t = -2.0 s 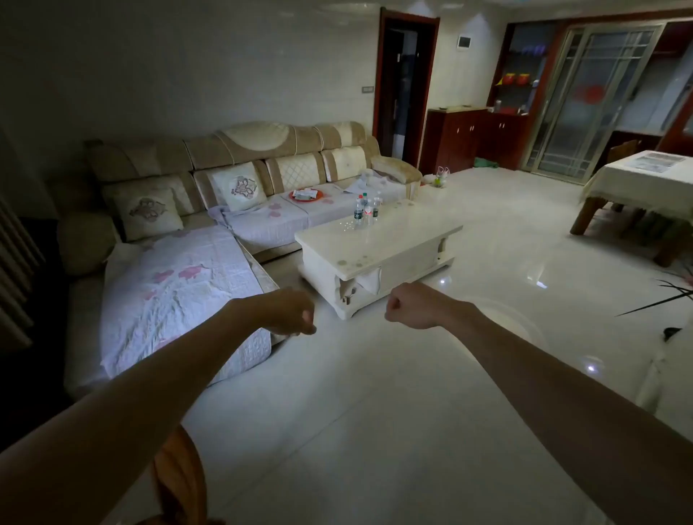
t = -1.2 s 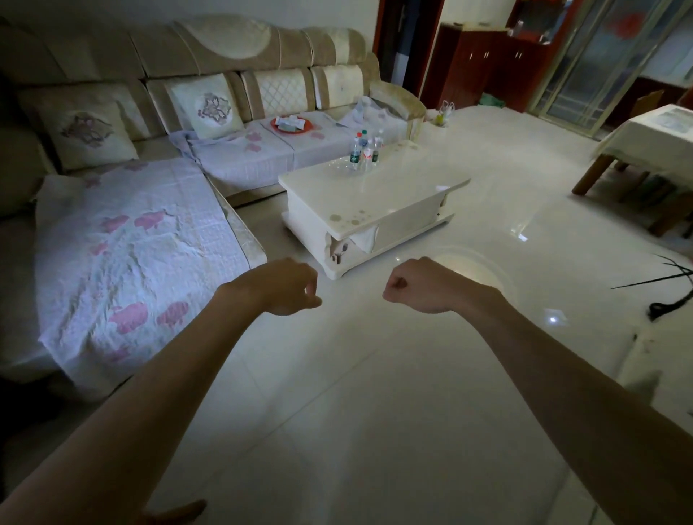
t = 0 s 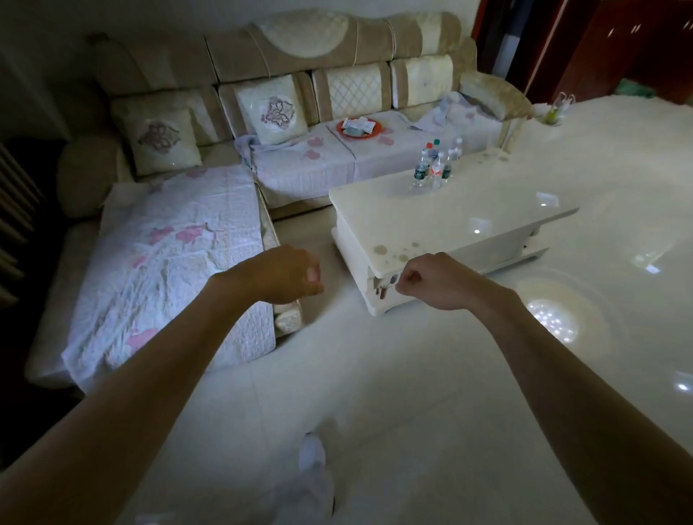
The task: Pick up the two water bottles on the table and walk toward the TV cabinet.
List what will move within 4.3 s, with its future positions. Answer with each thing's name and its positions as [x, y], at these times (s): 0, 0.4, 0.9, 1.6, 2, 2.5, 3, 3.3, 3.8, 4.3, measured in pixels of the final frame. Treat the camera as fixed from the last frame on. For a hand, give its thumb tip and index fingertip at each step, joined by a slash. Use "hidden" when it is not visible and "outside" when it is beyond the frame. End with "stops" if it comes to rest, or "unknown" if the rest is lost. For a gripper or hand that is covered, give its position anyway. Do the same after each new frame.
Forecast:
left hand: [326, 285]/[317, 282] [315, 210]/[310, 212] [301, 164]/[297, 167] [322, 123]/[317, 127] [314, 109]/[310, 113] [294, 93]/[292, 97] [301, 83]/[298, 86] [306, 79]/[304, 82] [296, 68]/[296, 72] [305, 65]/[306, 69]
right hand: [399, 284]/[413, 292] [362, 201]/[369, 207] [343, 164]/[348, 169] [354, 125]/[357, 130] [345, 109]/[348, 115] [324, 92]/[328, 98] [330, 83]/[335, 78] [331, 82]/[336, 86] [319, 75]/[323, 80] [326, 73]/[330, 79]

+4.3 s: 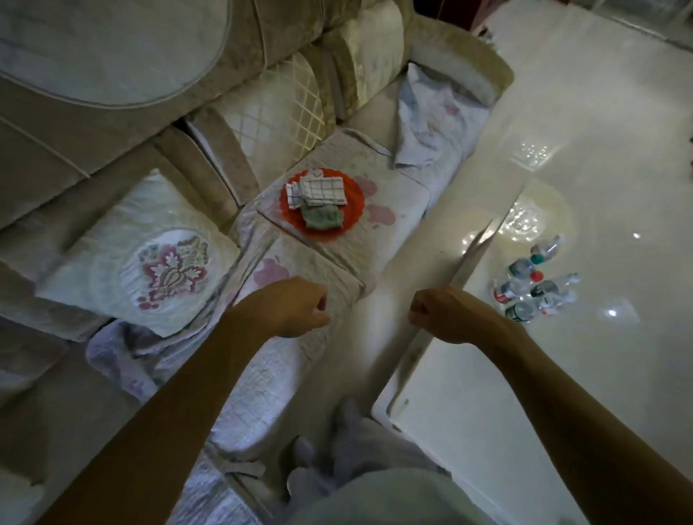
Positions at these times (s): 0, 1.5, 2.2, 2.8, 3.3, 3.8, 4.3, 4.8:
clear water bottle with red cap: [515, 288] [515, 288] [515, 288] [515, 288] [514, 296] [516, 302] [545, 287] [562, 309]
green-label water bottle with white and green cap: [524, 311] [524, 311] [524, 311] [524, 311] [527, 312] [530, 315] [553, 315] [564, 352]
left hand: [332, 315]/[325, 307] [512, 183]/[502, 185] [575, 219]/[571, 219] [529, 277]/[541, 267] [521, 293]/[533, 281] [528, 295]/[540, 288] [553, 280]/[575, 274] [565, 293]/[598, 306]
right hand: [408, 311]/[414, 311] [538, 222]/[537, 233] [583, 264]/[581, 275] [534, 297]/[549, 311] [520, 299]/[540, 316] [527, 299]/[543, 317] [552, 296]/[570, 321] [565, 327]/[584, 362]

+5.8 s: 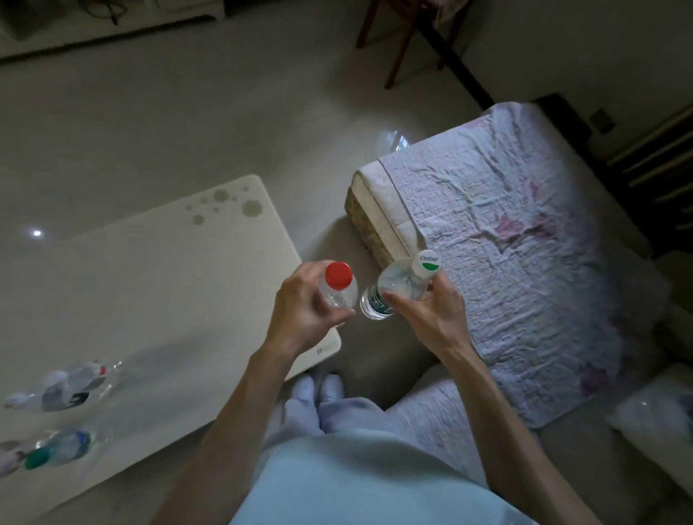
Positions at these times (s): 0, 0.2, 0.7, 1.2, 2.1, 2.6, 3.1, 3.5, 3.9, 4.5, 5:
clear water bottle with red cap: [338, 288] [359, 282] [431, 242] [453, 183] [310, 73] [291, 9] outside outside outside outside outside
green-label water bottle with white and green cap: [398, 285] [422, 286] [493, 239] [510, 174] [371, 50] outside outside outside outside outside outside
left hand: [357, 312]/[338, 267] [376, 305]/[357, 262] [464, 256]/[440, 220] [488, 190]/[468, 158] [338, 64]/[306, 45] outside outside outside outside outside outside
right hand: [382, 292]/[406, 270] [407, 292]/[430, 272] [486, 243]/[504, 221] [508, 174]/[517, 150] [364, 47]/[375, 26] outside outside outside outside outside outside

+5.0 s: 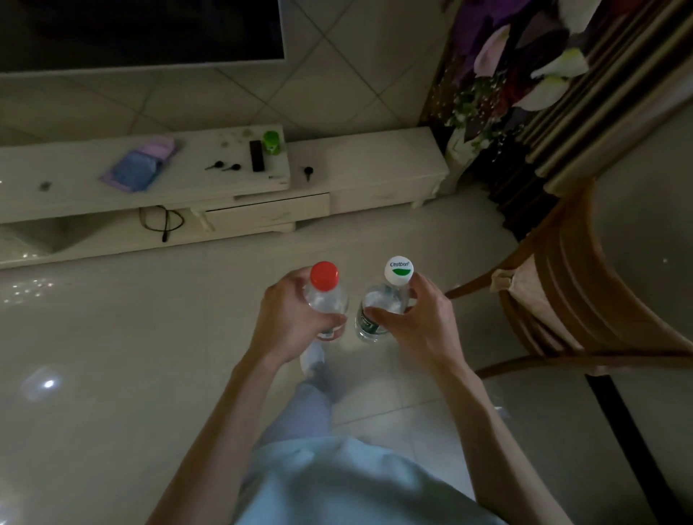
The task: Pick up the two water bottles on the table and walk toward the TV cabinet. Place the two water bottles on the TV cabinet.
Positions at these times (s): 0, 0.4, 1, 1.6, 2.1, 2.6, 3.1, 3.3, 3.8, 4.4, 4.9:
clear water bottle with red cap: [326, 300] [332, 171] [362, 111] [366, 72] [351, 71] [351, 108] [354, 115] [354, 114] [353, 114] [351, 109] [351, 109]
green-label water bottle with white and green cap: [384, 302] [377, 178] [398, 113] [397, 70] [376, 77] [371, 113] [366, 111] [364, 110] [363, 118] [365, 107] [365, 107]
left hand: [348, 319]/[330, 282] [347, 193]/[336, 160] [375, 126]/[361, 105] [379, 83]/[362, 69] [362, 78]/[349, 68] [359, 111]/[348, 106] [359, 120]/[351, 112] [358, 119]/[350, 112] [357, 119]/[350, 112] [338, 75]/[333, 79] [358, 50]/[348, 58]
right hand: [366, 310]/[393, 272] [364, 193]/[390, 167] [385, 125]/[403, 109] [388, 84]/[397, 68] [369, 84]/[375, 79] [371, 117]/[372, 109] [361, 121]/[368, 112] [359, 119]/[366, 111] [359, 124]/[366, 115] [367, 59]/[366, 59] [362, 56]/[361, 60]

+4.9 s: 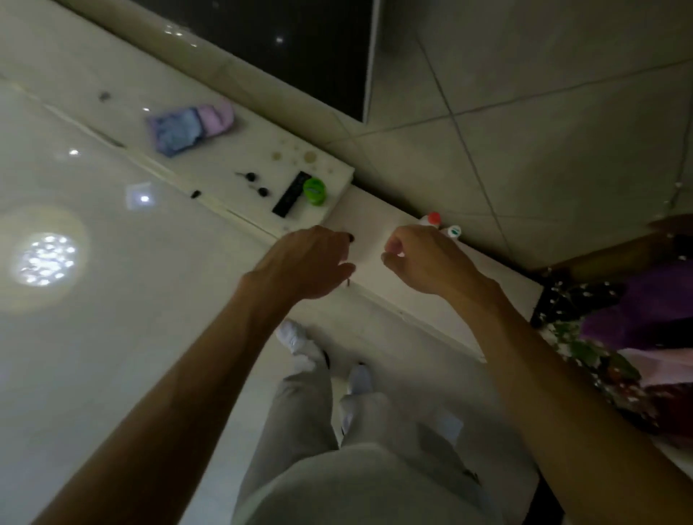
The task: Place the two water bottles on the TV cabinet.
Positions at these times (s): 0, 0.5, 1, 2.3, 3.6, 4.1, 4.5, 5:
left hand: [357, 259]/[348, 246] [59, 445]/[63, 418] outside outside unknown
right hand: [382, 252]/[388, 248] [137, 364]/[157, 346] outside outside unknown

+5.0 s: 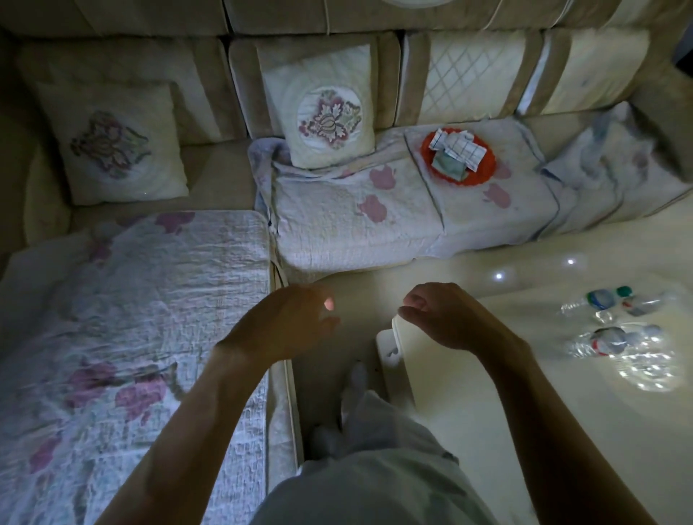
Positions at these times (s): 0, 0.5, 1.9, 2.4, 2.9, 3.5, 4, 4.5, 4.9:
left hand: [340, 314]/[332, 306] [369, 182]/[361, 179] [475, 110]/[477, 114] [600, 142]/[600, 147] [660, 182]/[655, 188] [675, 217]/[669, 220] [623, 268]/[630, 276] [589, 293]/[614, 299] [596, 304]/[611, 305]
right hand: [403, 307]/[428, 317] [417, 191]/[419, 201] [495, 155]/[495, 168] [594, 185]/[589, 198] [650, 218]/[640, 232] [670, 238]/[657, 250] [627, 301]/[620, 309] [602, 317]/[608, 351] [606, 327]/[611, 353]

